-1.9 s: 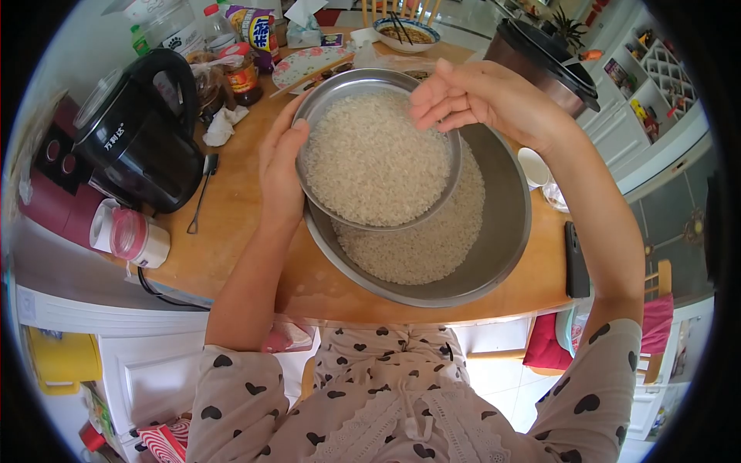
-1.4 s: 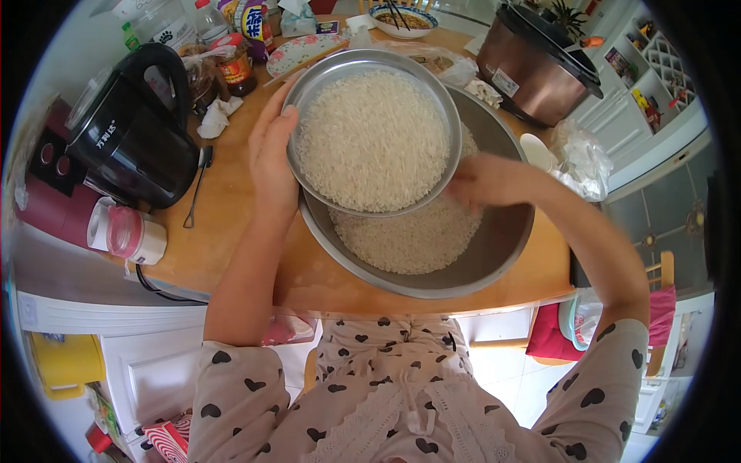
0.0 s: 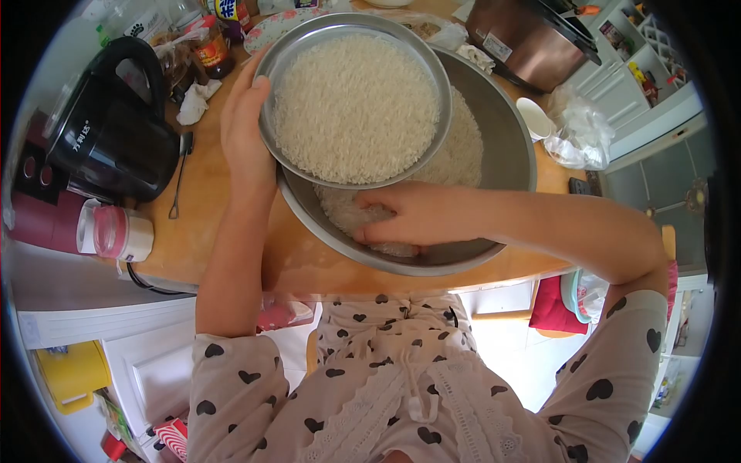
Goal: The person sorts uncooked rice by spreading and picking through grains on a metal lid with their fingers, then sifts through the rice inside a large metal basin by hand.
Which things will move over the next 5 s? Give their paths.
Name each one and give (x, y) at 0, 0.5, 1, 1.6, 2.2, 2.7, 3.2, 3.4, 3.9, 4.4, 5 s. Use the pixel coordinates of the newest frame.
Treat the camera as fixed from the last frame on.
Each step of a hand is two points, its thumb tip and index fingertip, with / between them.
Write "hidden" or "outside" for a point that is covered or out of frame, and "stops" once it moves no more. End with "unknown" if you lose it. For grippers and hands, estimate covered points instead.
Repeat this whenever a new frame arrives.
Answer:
round shallow metal lid: (354, 101) (353, 102) (354, 102) (354, 102) (356, 101) (351, 101) (355, 102) (357, 100) (413, 107) (434, 102) (429, 110)
handful of uncooked white rice: (383, 226) (471, 201) (385, 106) (390, 21) hidden hidden hidden hidden hidden hidden hidden
left hand: (262, 77)/(274, 48) (267, 77)/(276, 49) (269, 78)/(280, 49) (266, 76)/(281, 48) (263, 77)/(278, 46) (264, 77)/(277, 46) (264, 77)/(277, 46) (266, 76)/(280, 46) (354, 95)/(348, 61) (408, 118)/(423, 83) (360, 28)/(397, 10)
right hand: (361, 231)/(372, 216) (433, 179)/(455, 209) (337, 73)/(363, 114) outside (379, 41)/(359, 39) (423, 106)/(381, 108) (419, 29)/(389, 8) (446, 55)/(428, 46) (484, 95)/(461, 87) (511, 99)/(486, 83) (513, 103)/(487, 84)

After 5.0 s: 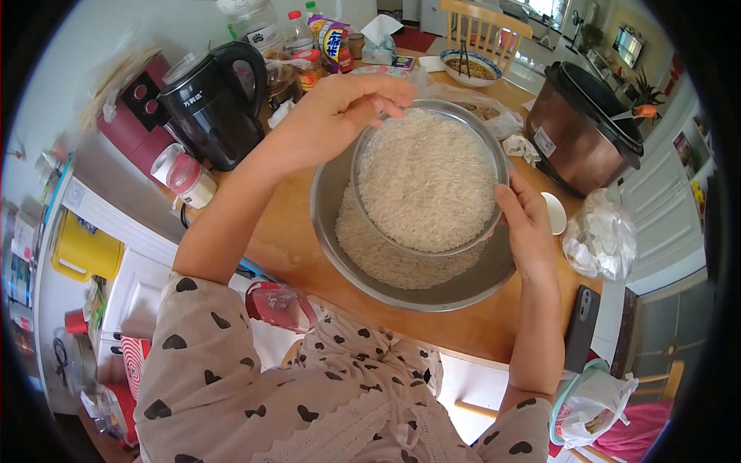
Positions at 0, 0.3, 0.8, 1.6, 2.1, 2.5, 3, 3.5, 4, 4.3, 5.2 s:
left hand: (378, 105)/(410, 94) (363, 109)/(390, 99) (342, 112)/(367, 105) (356, 183)/(387, 189) (407, 147)/(445, 143) (400, 141)/(430, 144) (436, 147)/(473, 146) (406, 205)/(435, 214) (363, 215)/(394, 231) (401, 214)/(447, 213) (344, 187)/(376, 197)

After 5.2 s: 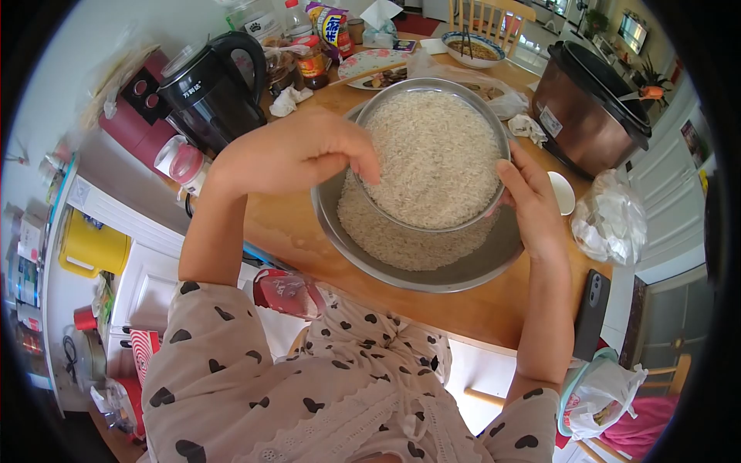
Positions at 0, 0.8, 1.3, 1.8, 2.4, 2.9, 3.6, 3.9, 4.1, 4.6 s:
round shallow metal lid: (430, 155) (428, 158) (399, 175) (417, 172) (244, 207) (258, 303) (282, 305) (287, 300) (289, 300) (278, 303)
left hand: (341, 164)/(375, 173) (371, 125)/(374, 148) (329, 135)/(349, 155) (353, 131)/(369, 154) (181, 216)/(202, 207) (228, 306)/(239, 313) (269, 318)/(274, 317) (271, 304)/(273, 309) (270, 294)/(269, 294) (266, 293)/(264, 292)
right hand: (502, 159)/(493, 140) (506, 155)/(493, 140) (529, 140)/(501, 131) (532, 137)/(503, 131) (527, 140)/(493, 135) (535, 136)/(515, 123) (530, 143)/(514, 132) (536, 146)/(519, 134) (540, 145)/(522, 133) (543, 145)/(524, 133)

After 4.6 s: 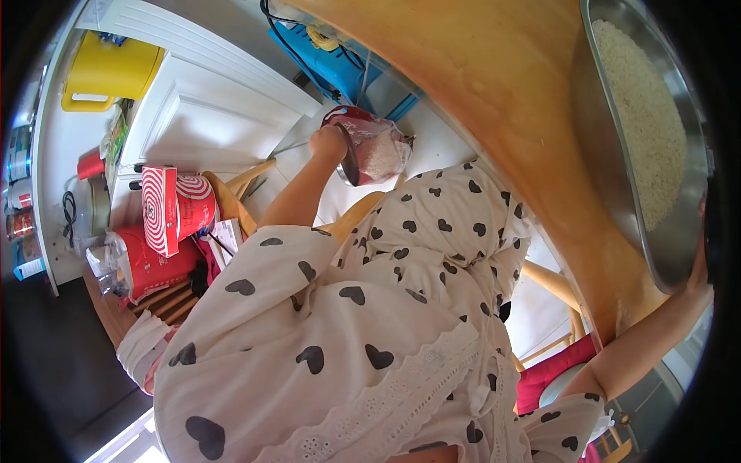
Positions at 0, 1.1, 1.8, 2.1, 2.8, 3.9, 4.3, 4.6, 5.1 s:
round shallow metal lid: (347, 155) (425, 157) (429, 175) (351, 194) hidden hidden hidden hidden hidden
left hand: (336, 139)/(333, 137) (377, 167)/(387, 152) (370, 173)/(384, 159) (287, 167)/(316, 143) unknown

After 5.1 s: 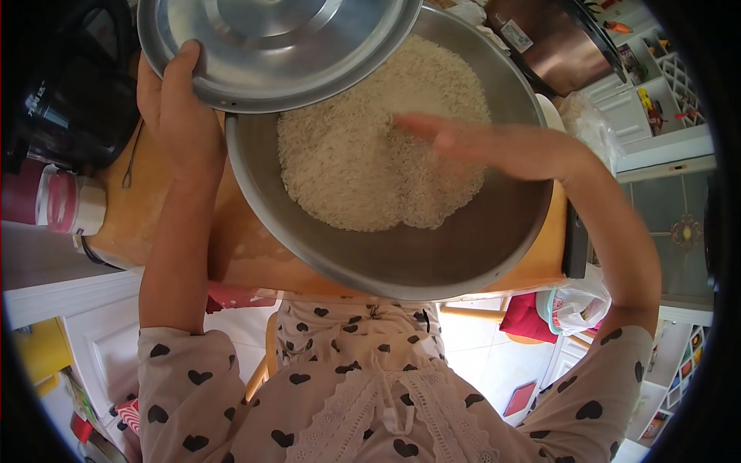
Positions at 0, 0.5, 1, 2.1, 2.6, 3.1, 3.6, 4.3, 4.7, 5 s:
round shallow metal lid: (276, 14) (275, 16) (276, 20) (277, 22) (276, 21) (274, 24) (264, 22) (272, 27) (272, 30) (278, 33)
left hand: (186, 47)/(193, 27) (184, 46)/(194, 25) (183, 44)/(188, 24) (183, 46)/(188, 25) (186, 46)/(184, 22) (179, 52)/(185, 27) (196, 64)/(184, 43) stops
right hand: (438, 142)/(408, 121) (494, 173)/(464, 163) (474, 135)/(435, 112) (423, 257)/(389, 214) (421, 88)/(386, 93) (381, 258)/(370, 209) (366, 96)/(357, 89) (394, 123)/(360, 106) (362, 196)/(341, 198) (476, 202)/(459, 201)

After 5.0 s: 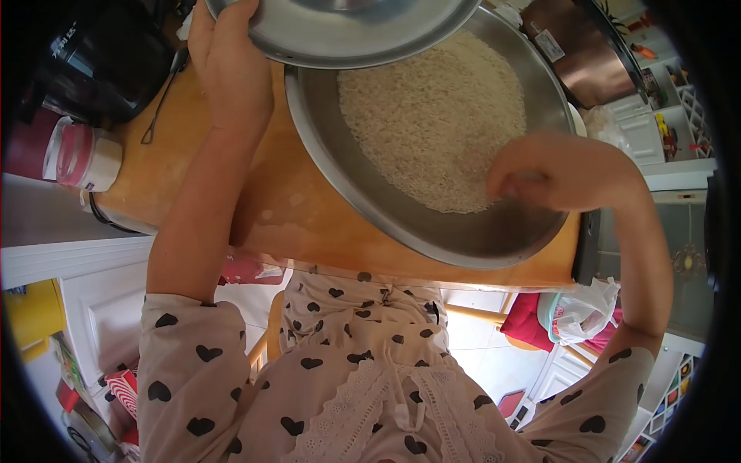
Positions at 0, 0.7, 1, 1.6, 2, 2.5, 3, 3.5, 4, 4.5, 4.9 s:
left hand: (254, 23)/outside (249, 21)/outside (250, 19)/outside (253, 14)/outside (248, 7)/outside (247, 15)/outside (248, 16)/outside (244, 12)/outside (262, 8)/outside (255, 17)/outside (250, 19)/outside
right hand: (514, 191)/(498, 189) (444, 144)/(408, 133) (501, 186)/(485, 186) (394, 156)/(368, 147) (511, 172)/(503, 178) (442, 81)/(420, 69) (496, 189)/(475, 203) (508, 127)/(497, 137) (395, 96)/(362, 87) (508, 137)/(492, 145) (489, 101)/(471, 102)

